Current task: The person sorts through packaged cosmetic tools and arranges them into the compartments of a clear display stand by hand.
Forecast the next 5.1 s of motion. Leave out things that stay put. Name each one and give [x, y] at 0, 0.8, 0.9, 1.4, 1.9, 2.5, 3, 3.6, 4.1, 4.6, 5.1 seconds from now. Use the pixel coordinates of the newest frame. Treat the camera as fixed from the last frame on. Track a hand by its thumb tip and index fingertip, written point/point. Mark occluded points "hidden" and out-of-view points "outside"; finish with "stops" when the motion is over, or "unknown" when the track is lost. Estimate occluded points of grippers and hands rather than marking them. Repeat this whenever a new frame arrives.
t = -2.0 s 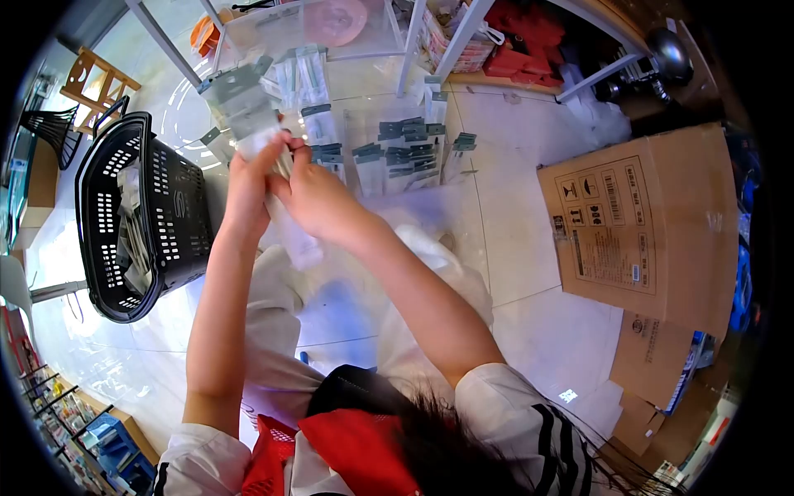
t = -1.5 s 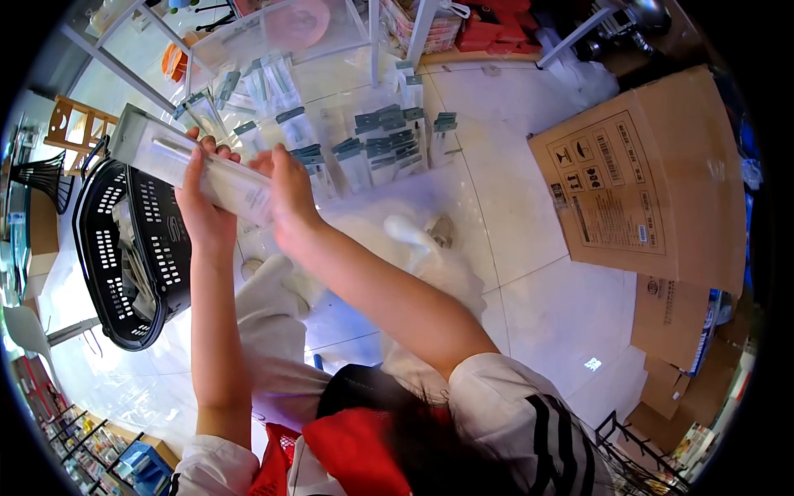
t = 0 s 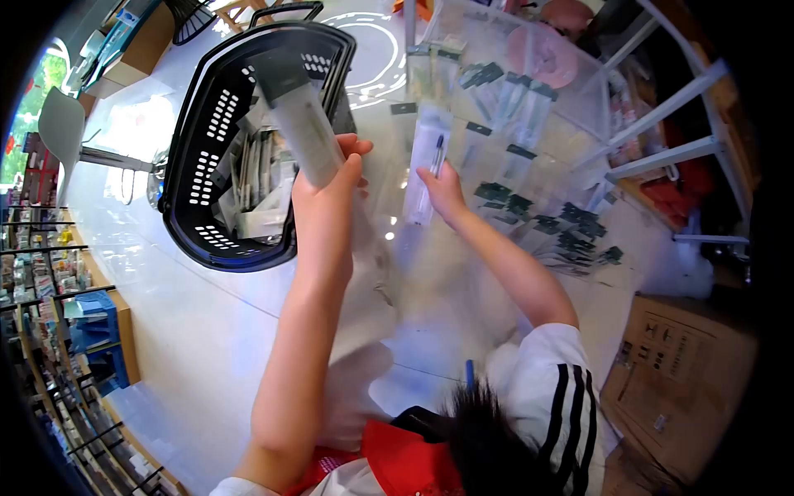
stack of clear tool packets with green headers: [308, 134] [585, 269] [567, 272] [534, 281] [555, 267] [556, 289] [537, 269] [556, 291] [539, 283] [531, 277] [531, 276]
clear packet with a slim dark tool: [428, 164] [609, 291] [601, 293] [589, 270] [614, 287] stops
clear packet with a silver tool: hidden [599, 261] [573, 262] [539, 267] [561, 267] [575, 287] [594, 274] hidden hidden hidden hidden
clear packet with a black-tipped brush: hidden hidden hidden hidden hidden hidden [558, 268] [595, 288] [591, 264] [595, 243] [591, 256]
left hand: [358, 156]/[357, 144] [585, 291]/[581, 288] [569, 287]/[569, 285] [547, 287]/[537, 283] [561, 299]/[554, 291] [562, 312]/[556, 304] [548, 288]/[540, 283] [559, 303]/[557, 295] [543, 300]/[544, 294] [536, 295]/[536, 286] [537, 294]/[537, 285]
right hand: [418, 169]/[424, 163] [619, 276]/[609, 267] [616, 281]/[607, 275] [587, 272]/[588, 269] [592, 284]/[590, 284] [580, 292]/[579, 289] [595, 273]/[597, 270] [589, 292]/[591, 286] [588, 264]/[588, 264] [592, 232]/[616, 227] [581, 257]/[583, 248]

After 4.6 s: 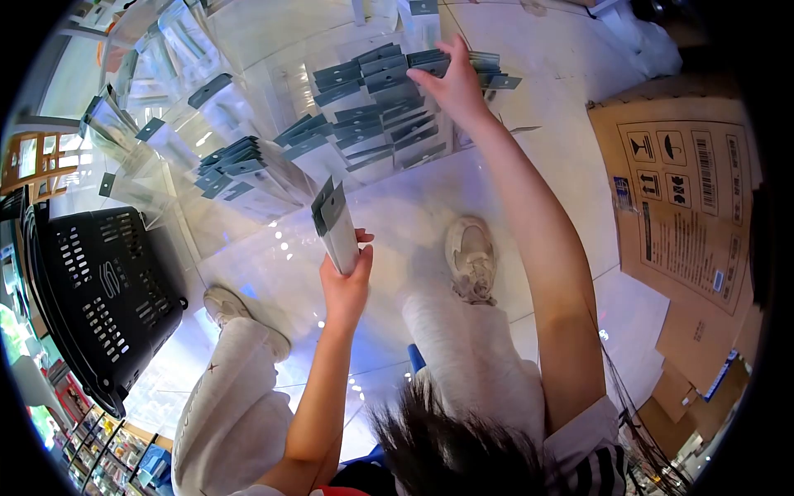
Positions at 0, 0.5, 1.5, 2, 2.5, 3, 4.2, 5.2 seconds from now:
stack of clear tool packets with green headers: [337, 229] [338, 227] [331, 226] [381, 228] [471, 234] [438, 216] [172, 232] [164, 234]
clear packet with a black-tipped brush: [431, 84] [445, 108] [441, 85] [425, 62] stops
left hand: [367, 249]/[363, 233] [368, 245]/[364, 229] [368, 243]/[360, 227] [404, 240]/[418, 239] [483, 252]/[487, 263] [442, 267]/[441, 257] [179, 293]/[175, 281] [177, 235]/[147, 244]
right hand: [409, 74]/[453, 34] [430, 121]/[430, 105] [426, 98]/[436, 92] [464, 150]/[451, 139] [466, 233]/[458, 221] [420, 228]/[423, 226] [163, 237]/[173, 239] [191, 243]/[195, 240]

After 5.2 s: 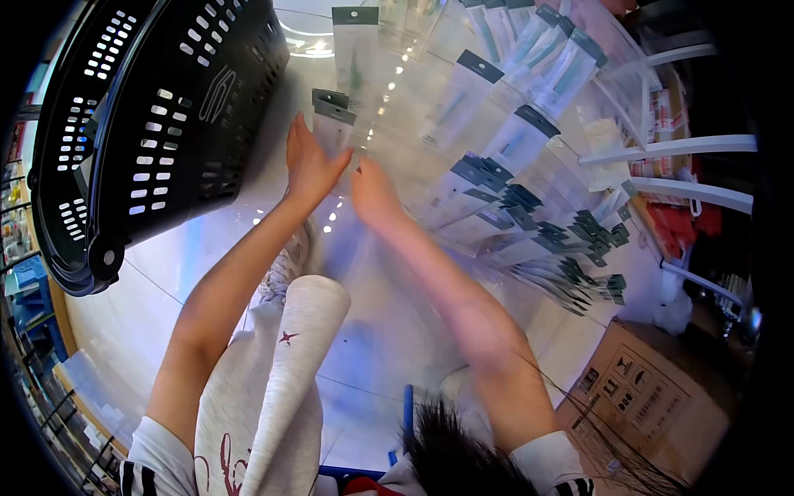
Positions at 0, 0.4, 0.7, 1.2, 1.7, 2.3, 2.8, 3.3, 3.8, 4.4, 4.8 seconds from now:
clear packet with a small green tool: [459, 99] [459, 99] [461, 91] [444, 85] [457, 97] [480, 107] stops
left hand: [346, 149]/[299, 114] [350, 132]/[315, 107] [349, 144]/[303, 114] [349, 135]/[304, 98] [352, 23]/[347, 12] [499, 288]/[538, 280] [568, 262]/[588, 251] [562, 259]/[578, 253] [555, 226]/[572, 217] [567, 268]/[578, 266] [543, 291]/[552, 286]
right hand: [355, 174]/[356, 173] [468, 120]/[487, 107] [462, 98]/[477, 102] [453, 91]/[452, 100] [485, 108]/[491, 99] [540, 357]/[555, 346] [572, 274]/[583, 260] [557, 276]/[578, 262] [531, 284]/[540, 279] [531, 310]/[548, 297] [590, 318]/[590, 309]

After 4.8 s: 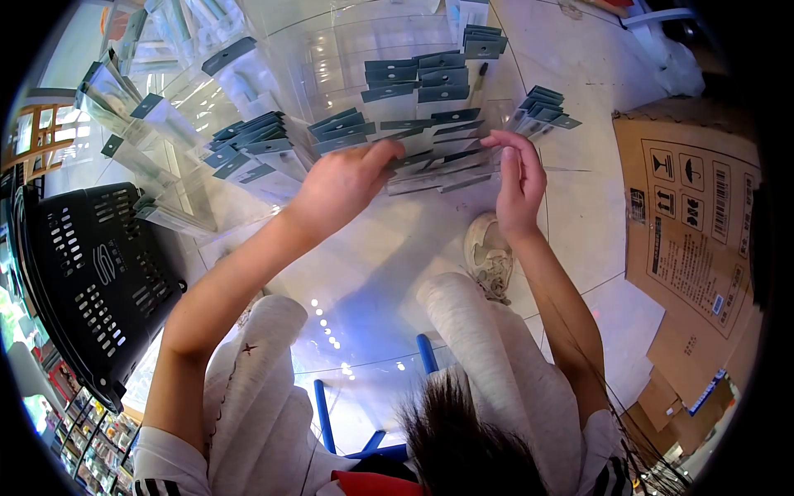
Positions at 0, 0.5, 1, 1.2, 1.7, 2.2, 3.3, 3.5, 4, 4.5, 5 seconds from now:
clear packet with a thin metal tool: [412, 159] [383, 112] [474, 76] [562, 74] [490, 87] [421, 136] hidden hidden hidden hidden hidden
stack of green-topped packets: hidden hidden hidden hidden hidden hidden [452, 153] [452, 153] [452, 160] [451, 153] [447, 183]
left hand: [387, 176]/[393, 161] [344, 96]/[339, 101] [378, 69]/[370, 64] [382, 145]/[384, 132] [385, 207]/[380, 194] [377, 201]/[369, 194] [366, 220]/[395, 169] [404, 220]/[411, 173] [389, 140]/[361, 158] [408, 169]/[417, 149] [419, 207]/[437, 197]
right hand: [504, 150]/[494, 138] [502, 139]/[486, 140] [480, 56]/[482, 36] [599, 58]/[591, 45] [534, 65]/[530, 67] [418, 131]/[411, 118] [485, 112]/[485, 91] [516, 146]/[525, 125] [469, 182]/[490, 133] [436, 167]/[451, 128] [474, 184]/[445, 149]

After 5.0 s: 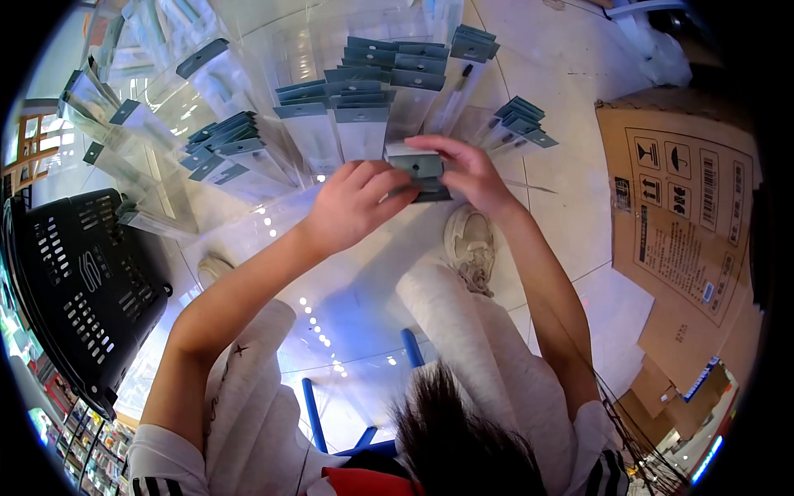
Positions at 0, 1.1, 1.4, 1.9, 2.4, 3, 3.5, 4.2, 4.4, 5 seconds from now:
green-topped clear tool packet: hidden [417, 134] [436, 119] [445, 122] [422, 155] [429, 103] [438, 98] [442, 106] [435, 102] [410, 106]
left hand: [392, 201]/[410, 191] [389, 200]/[402, 196] [389, 204]/[401, 198] [389, 208]/[401, 202] [392, 210]/[405, 204] stops
right hand: [448, 176]/[417, 142] [424, 142]/[423, 130] [448, 131]/[441, 113] [450, 133]/[444, 122] [443, 168]/[433, 138] [434, 103]/[440, 100] [423, 106]/[450, 88] [430, 129]/[441, 118] [432, 106]/[449, 96] [428, 113]/[443, 113]

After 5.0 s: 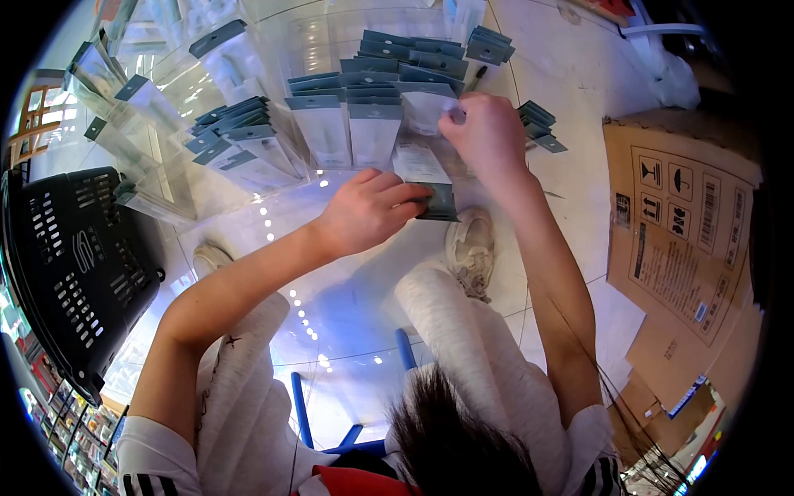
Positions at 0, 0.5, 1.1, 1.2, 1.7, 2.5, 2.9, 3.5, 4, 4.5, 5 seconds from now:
stack of green-topped packets: [427, 186] [427, 183] [421, 133] stops
green-topped clear tool packet: [426, 107] [419, 113] [531, 138] [532, 145] [494, 180] [438, 134] [421, 143] [424, 149] stops
bunch of green-topped brush packets: [535, 129] [535, 129] [535, 129] [535, 129] [535, 129] [535, 129] [535, 129] [535, 129] [537, 183] [516, 141] [494, 123]
left hand: [403, 216]/[410, 209] [404, 212]/[410, 208] [404, 106]/[411, 97] [402, 105]/[411, 97] [393, 106]/[403, 100] [231, 292]/[230, 272] [238, 286]/[239, 268] [319, 210]/[325, 173] [319, 233]/[329, 198] [299, 263]/[308, 233] [296, 266]/[304, 240]
right hand: [446, 115]/[460, 117] [439, 121]/[444, 120] [526, 135]/[524, 137] [523, 148]/[525, 145] [494, 178]/[504, 163] [437, 134]/[442, 132] [424, 145]/[438, 143] [449, 185]/[448, 167] [489, 133]/[547, 121] [488, 100]/[526, 99] [476, 105]/[503, 94]

